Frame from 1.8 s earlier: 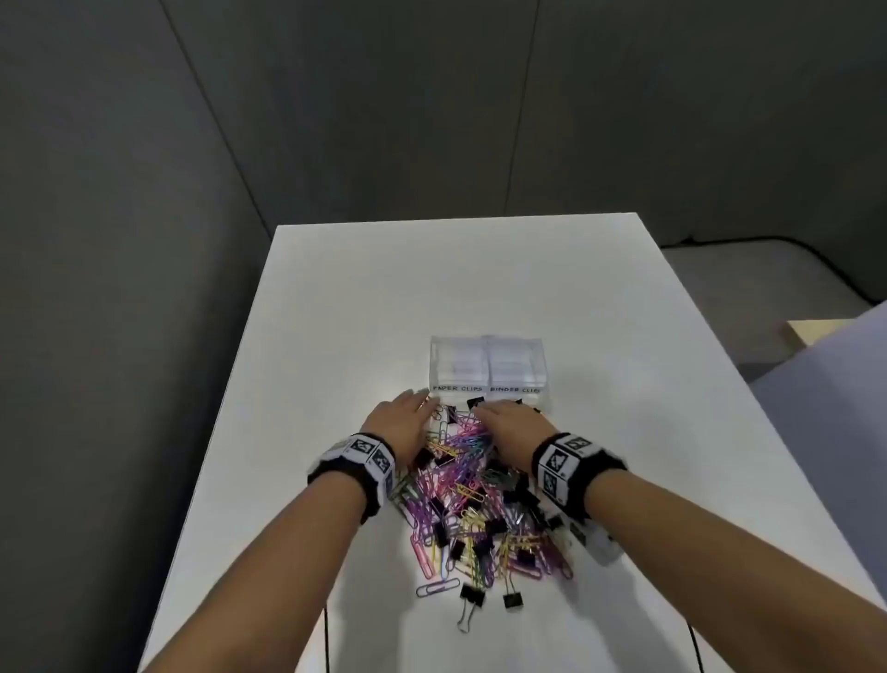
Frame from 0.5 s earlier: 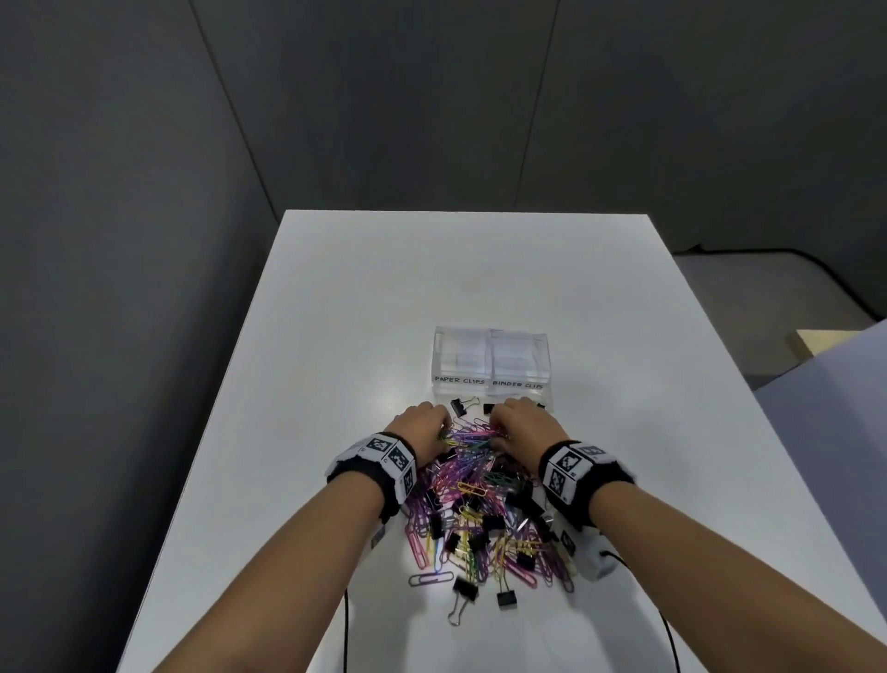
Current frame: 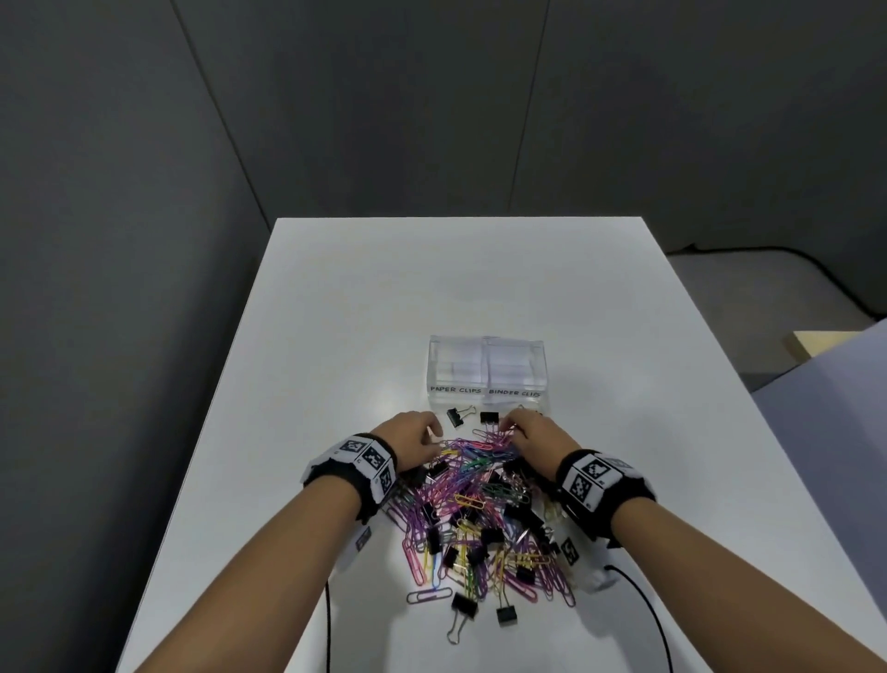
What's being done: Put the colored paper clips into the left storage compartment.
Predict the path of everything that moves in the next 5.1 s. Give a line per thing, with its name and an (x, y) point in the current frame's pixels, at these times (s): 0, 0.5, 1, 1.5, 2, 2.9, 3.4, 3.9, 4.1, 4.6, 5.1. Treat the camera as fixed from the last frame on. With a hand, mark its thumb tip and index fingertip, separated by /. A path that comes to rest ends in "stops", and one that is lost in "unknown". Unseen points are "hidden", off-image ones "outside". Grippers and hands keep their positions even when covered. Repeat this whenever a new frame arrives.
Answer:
small bunch of pink and blue paper clips: hidden hidden hidden hidden (525, 437) (449, 317) (457, 378) stops
small bunch of pink paper clips: hidden hidden hidden hidden (472, 437) (431, 430) (434, 358) (466, 368) (452, 368) stops
left hand: (442, 445)/(438, 434) (454, 446)/(449, 441) (467, 412)/(450, 427) (477, 424)/(479, 410) (468, 437)/(466, 424) (431, 428)/(428, 424) (422, 352)/(416, 356) (465, 360)/(468, 354) (486, 405)/(485, 400) (464, 464)/(458, 442) (461, 463)/(454, 457)
right hand: (512, 424)/(500, 427) (500, 458)/(515, 446) (510, 415)/(516, 426) (539, 425)/(525, 414) (532, 443)/(530, 444) (450, 319)/(452, 328) (466, 346)/(454, 339) (517, 426)/(497, 427) (522, 442)/(500, 438) (534, 456)/(535, 455) (529, 449)/(528, 448)

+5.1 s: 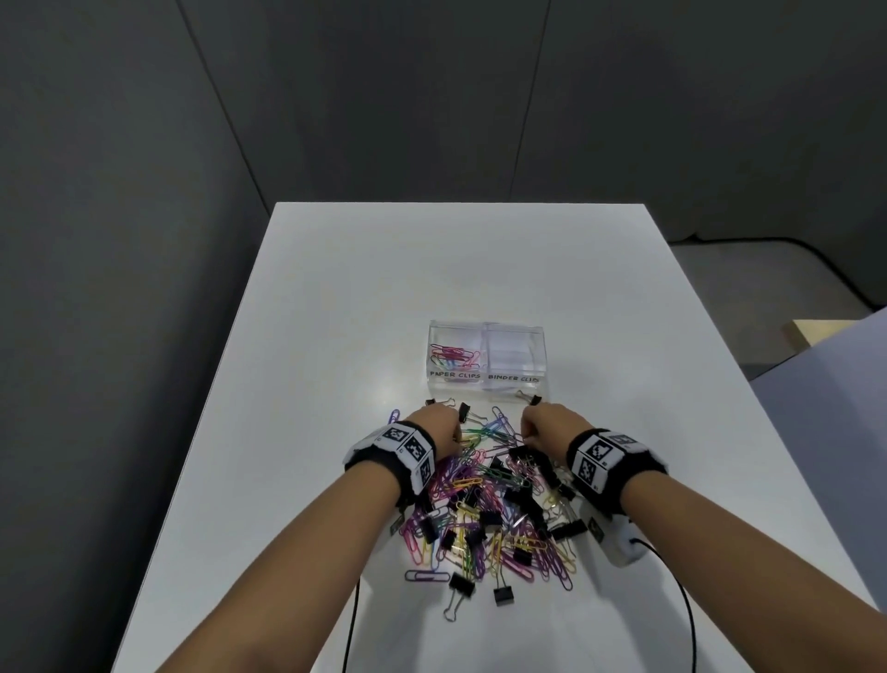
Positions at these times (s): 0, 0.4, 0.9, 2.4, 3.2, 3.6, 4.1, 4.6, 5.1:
small bunch of blue and green paper clips: hidden hidden hidden hidden (417, 443) (424, 441) (430, 398) (444, 315) (471, 352)
left hand: (460, 447)/(453, 442) (458, 434)/(450, 439) (471, 440)/(459, 412) (456, 391)/(443, 407) (408, 436)/(399, 434) (417, 435)/(406, 432) (420, 399)/(412, 398) (433, 307)/(431, 308) (467, 353)/(467, 352)
right hand: (527, 434)/(526, 433) (533, 418)/(529, 413) (491, 429)/(503, 412) (509, 401)/(523, 418) (504, 441)/(519, 436) (517, 435)/(523, 441) (490, 372)/(495, 379) (467, 340)/(459, 336) (486, 434)/(484, 429)

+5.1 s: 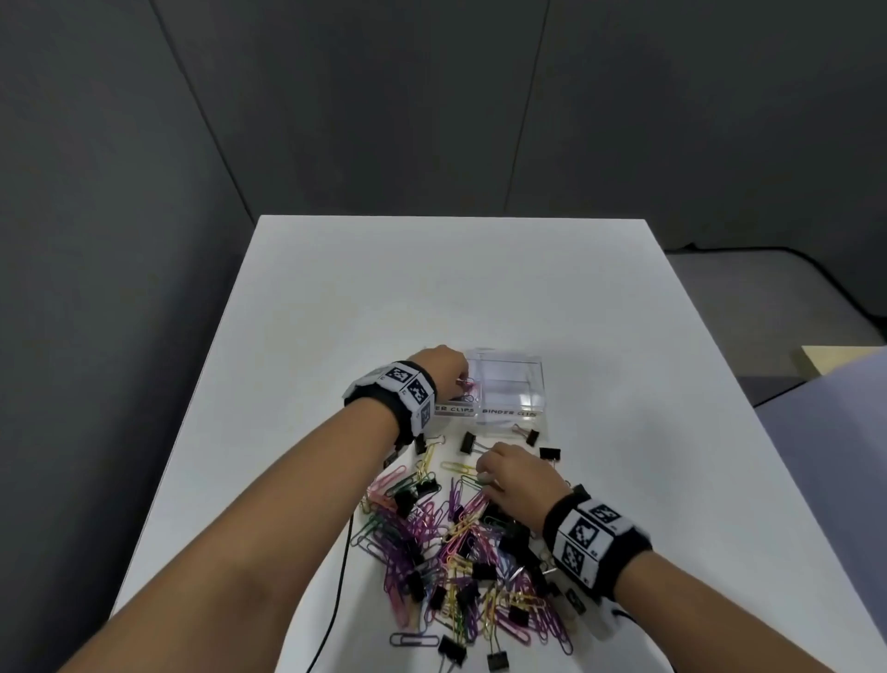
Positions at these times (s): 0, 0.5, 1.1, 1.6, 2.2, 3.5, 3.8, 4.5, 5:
left hand: (460, 385)/(459, 382) (441, 453)/(428, 435) (435, 462)/(443, 459) (374, 441)/(383, 427) (418, 466)/(407, 451) (397, 486)/(391, 475) (405, 467)/(400, 458) (405, 454)/(380, 467) (416, 480)/(424, 445)
right hand: (480, 475)/(477, 467) (484, 480)/(470, 465) (470, 475)/(463, 469) (483, 462)/(477, 453) (473, 471)/(482, 470) (469, 496)/(469, 488) (495, 470)/(481, 455) (484, 461)/(503, 457) (490, 474)/(515, 458)

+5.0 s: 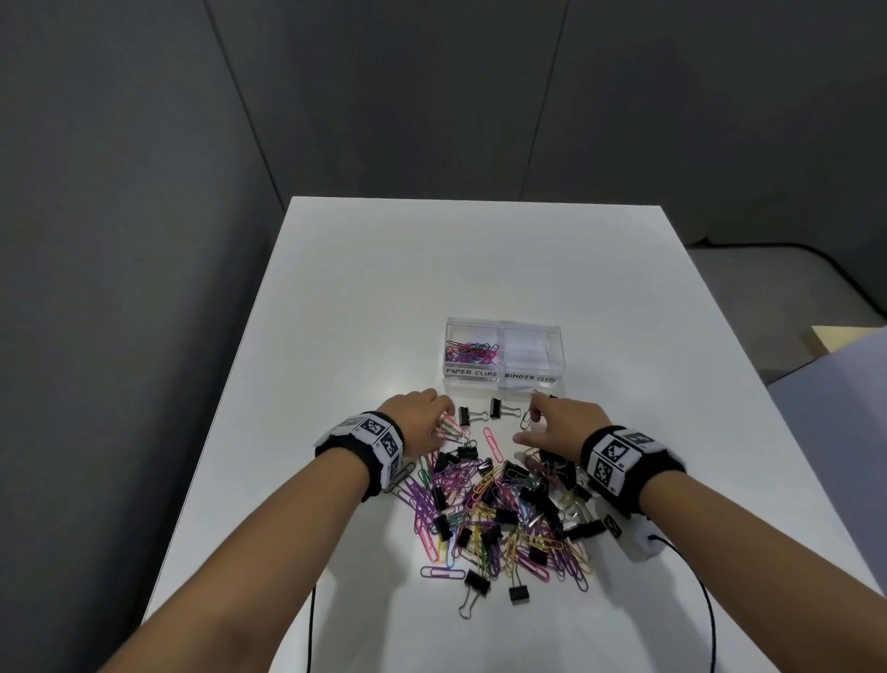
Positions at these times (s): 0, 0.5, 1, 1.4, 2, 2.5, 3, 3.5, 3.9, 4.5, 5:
small bunch of mixed-color paper clips: hidden hidden (537, 440) (531, 441) (537, 440) (501, 354) (472, 353) (472, 353) (472, 353) hidden hidden
small bunch of pink and purple paper clips: hidden hidden (399, 422) (398, 433) (430, 441) (428, 392) (461, 332) (491, 350) (481, 350) stops
left hand: (443, 437)/(450, 407) (437, 423)/(435, 421) (398, 417)/(390, 420) (393, 444)/(395, 432) (429, 445)/(426, 436) (429, 392)/(418, 387) (455, 324)/(453, 321) (485, 362)/(484, 362) (453, 431)/(446, 427) (375, 436)/(376, 427) (385, 452)/(377, 455)
right hand: (513, 431)/(535, 418) (544, 401)/(534, 402) (535, 437)/(537, 433) (533, 442)/(536, 441) (540, 444)/(541, 441) (501, 355)/(508, 358) (502, 339)/(495, 342) (498, 427)/(519, 431) (509, 430)/(506, 431) (486, 448)/(475, 418) (513, 432)/(511, 416)

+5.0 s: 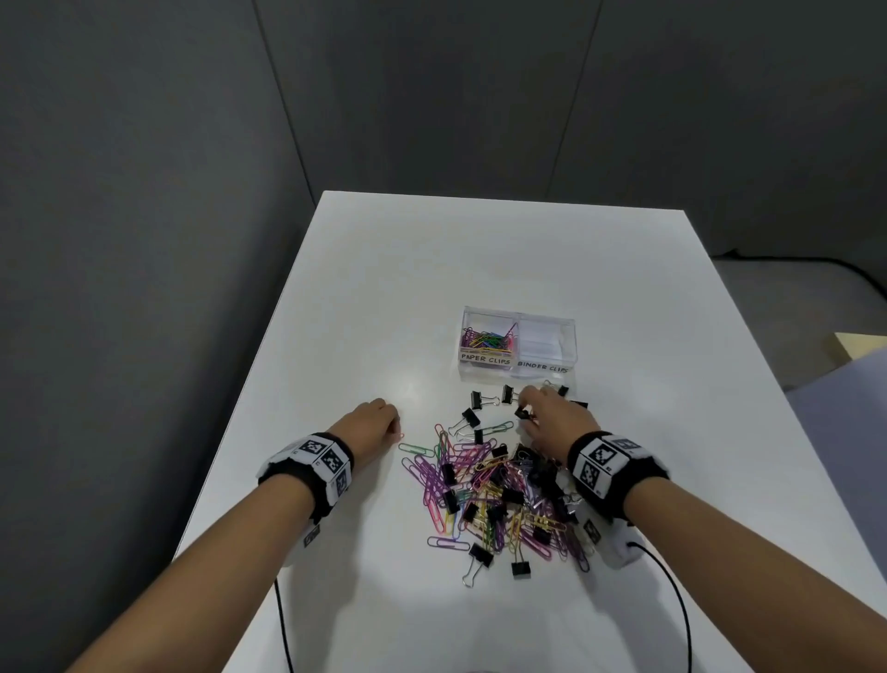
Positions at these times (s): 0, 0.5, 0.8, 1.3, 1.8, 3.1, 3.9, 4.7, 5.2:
small bunch of purple and green paper clips: hidden hidden hidden hidden hidden (460, 414) (430, 398) (439, 435) (445, 430)
left hand: (399, 429)/(391, 432) (429, 457)/(441, 424) (443, 435)/(442, 428) (454, 406)/(443, 386) (485, 431)/(462, 409) (459, 414)/(449, 416) (435, 398)/(419, 409) (439, 439)/(429, 429) (443, 430)/(436, 427)
right hand: (523, 417)/(522, 403) (508, 426)/(498, 417) (526, 425)/(521, 426) (530, 405)/(534, 413) (497, 413)/(504, 413) (511, 425)/(514, 416) (515, 425)/(519, 424) (494, 421)/(478, 417) (509, 425)/(503, 416)

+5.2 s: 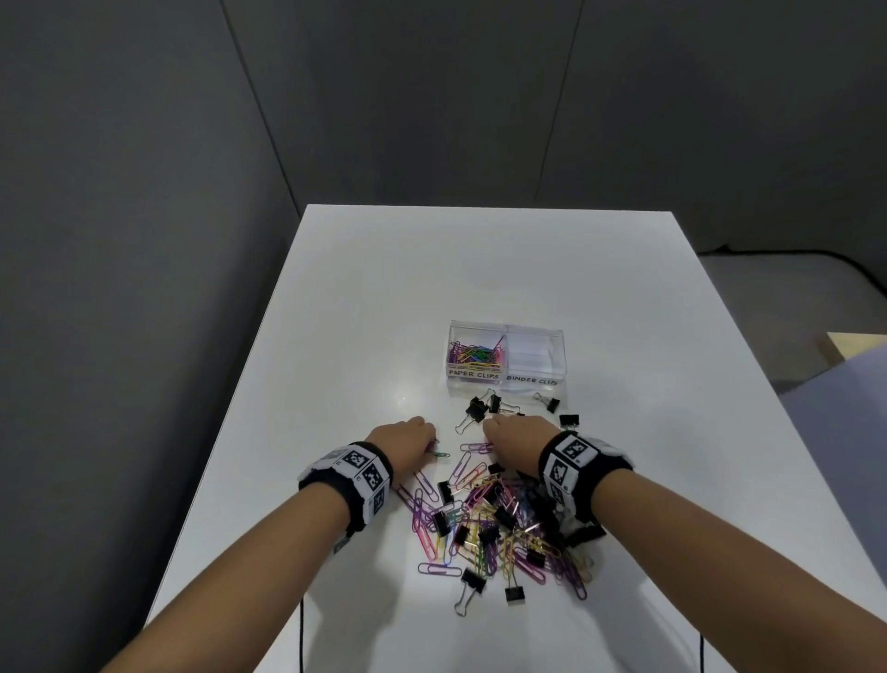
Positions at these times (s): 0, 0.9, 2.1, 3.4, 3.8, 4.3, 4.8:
pile of colored paper clips and black binder clips: (495, 523) (495, 523) (495, 523) (514, 503) (510, 479) (511, 447) (511, 447)
small bunch of purple and green paper clips: (435, 450) (454, 332) (478, 353) stops
left hand: (432, 450)/(426, 446) (452, 331)/(452, 329) (472, 455)/(468, 451) (467, 525)/(468, 463) (493, 548)/(508, 500) (486, 490)/(495, 472) (474, 478)/(490, 462)
right hand: (499, 442)/(494, 432) (495, 342)/(481, 329) (525, 444)/(522, 441) (556, 504)/(561, 452) (535, 537)/(527, 477) (532, 491)/(533, 453) (560, 504)/(566, 503)

